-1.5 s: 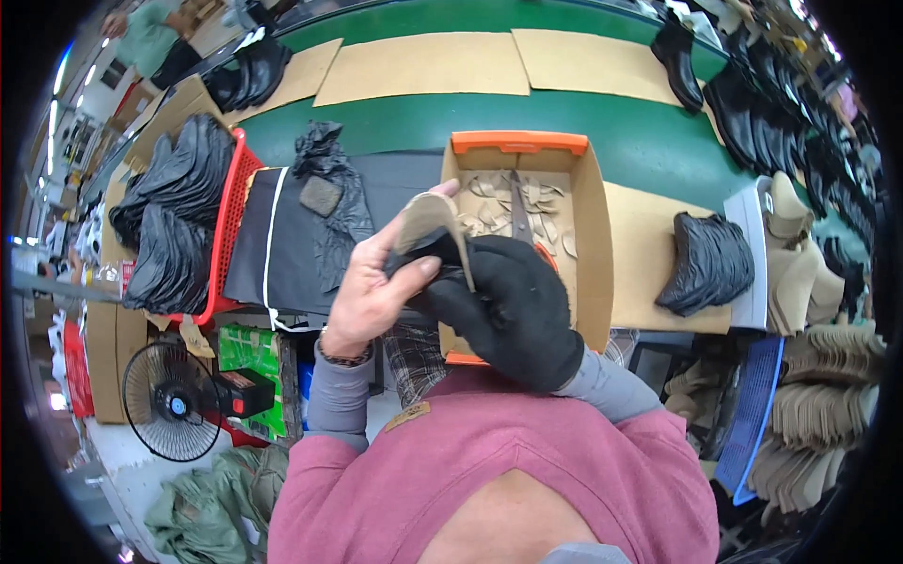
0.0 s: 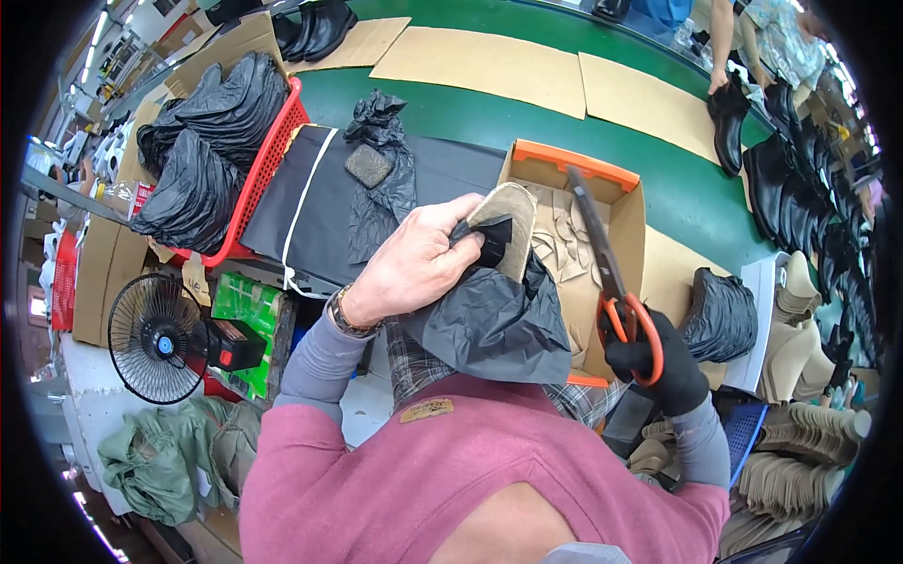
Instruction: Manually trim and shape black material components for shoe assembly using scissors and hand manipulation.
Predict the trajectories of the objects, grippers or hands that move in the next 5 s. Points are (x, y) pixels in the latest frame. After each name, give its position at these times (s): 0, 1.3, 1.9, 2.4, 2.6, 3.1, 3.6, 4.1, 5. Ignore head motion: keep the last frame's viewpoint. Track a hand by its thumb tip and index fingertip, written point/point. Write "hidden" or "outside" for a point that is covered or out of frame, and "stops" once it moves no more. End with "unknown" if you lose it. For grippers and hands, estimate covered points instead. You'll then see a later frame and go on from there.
cardboard shoe insert in black paper: (497, 268) (505, 263) (532, 268) (538, 266) (536, 265) (540, 268) (542, 274) (539, 281) (544, 298)
left hand: (478, 235)/(495, 215) (494, 220)/(510, 193) (514, 224)/(512, 215) (522, 226)/(514, 217) (519, 229)/(519, 218) (521, 234)/(526, 219) (528, 246)/(522, 231) (523, 258)/(531, 238) (534, 281)/(549, 255)
right hand: (603, 362)/(611, 334) (592, 362)/(620, 295) (594, 366)/(622, 305) (610, 339)/(614, 309) (605, 341)/(617, 310) (597, 342)/(631, 319) (595, 350)/(624, 319) (585, 355)/(616, 323) (593, 346)/(615, 313)

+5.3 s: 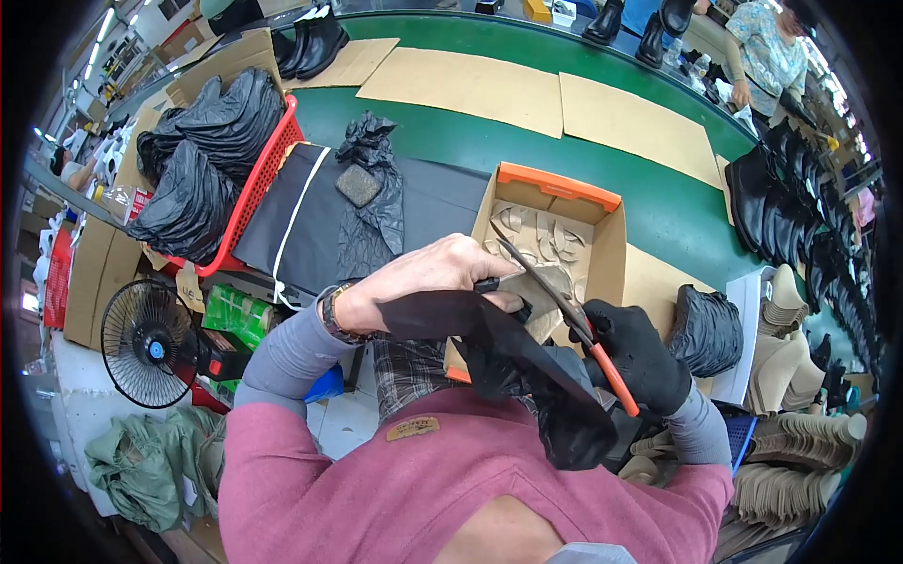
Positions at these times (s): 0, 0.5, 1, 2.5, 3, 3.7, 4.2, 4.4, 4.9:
orange-handled scissors: (578, 327) (575, 335) (581, 289) hidden (523, 311) stops
cardboard shoe insert in black paper: (519, 321) (516, 327) (525, 298) (560, 263) (556, 248) (553, 231) (599, 288) (574, 293) (546, 254)
left hand: (514, 309)/(529, 286) (513, 336)/(524, 315) (510, 272)/(526, 252) (500, 225)/(536, 161) (533, 227)/(532, 191) (487, 209)/(498, 149) (517, 223)/(548, 203) (527, 223)/(546, 204) (553, 246)/(564, 203)
right hand: (563, 370)/(586, 335) (558, 389)/(585, 342) (581, 318)/(591, 314) (688, 344)/(732, 256) (553, 284)/(570, 189) (583, 250)/(604, 196) (565, 311)/(575, 211) (565, 296)/(567, 208) (562, 271)/(574, 237)

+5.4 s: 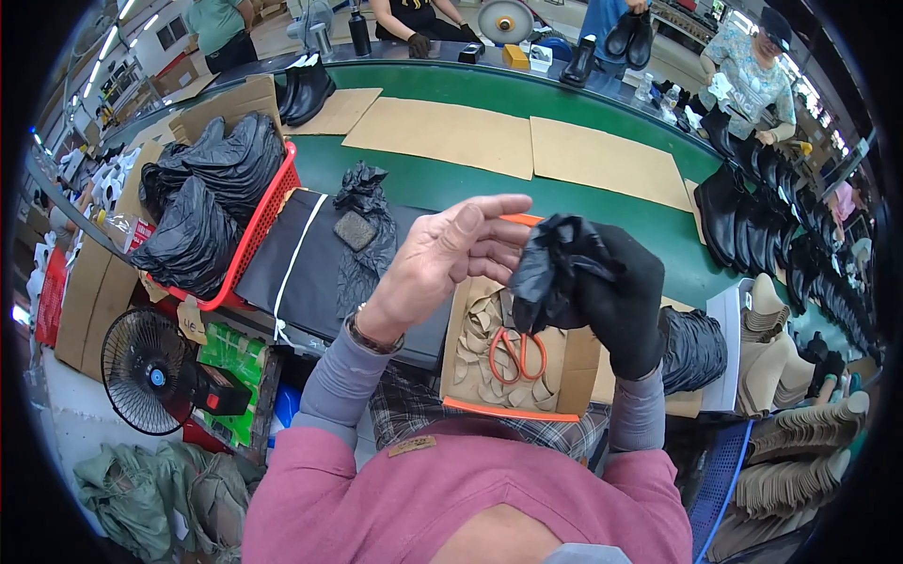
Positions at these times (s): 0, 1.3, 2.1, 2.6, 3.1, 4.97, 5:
cardboard shoe insert in black paper: (559, 271) (524, 282) (495, 255) (342, 162) (166, 211) hidden hidden
left hand: (493, 236)/(525, 204) (503, 289)/(509, 253) (475, 284)/(420, 200) (368, 183)/(333, 112) (166, 234)/(157, 197) (491, 305)/(515, 256) (496, 310)/(520, 264)
right hand: (561, 273)/(570, 232) (555, 298)/(549, 240) (537, 254)/(538, 220) (532, 246)/(526, 206) (583, 228)/(561, 206) (659, 350)/(673, 323) (660, 351)/(674, 325)

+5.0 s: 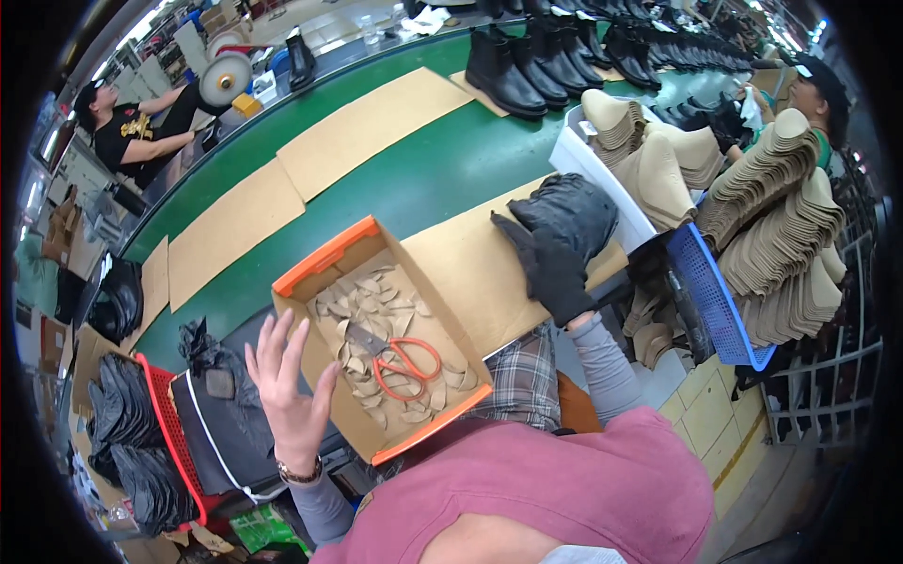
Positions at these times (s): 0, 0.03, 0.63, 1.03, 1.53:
cardboard shoe insert in black paper: (543, 233) (543, 236) (349, 327) (307, 354) (316, 367)
left hand: (327, 369)/(300, 322) (335, 369)/(309, 323) (344, 345)/(293, 300) (332, 381)/(285, 323) (343, 394)/(276, 321)
right hand: (530, 252)/(521, 220) (532, 253)/(524, 221) (407, 285)/(374, 315) (346, 355)/(304, 327) (343, 352)/(322, 336)

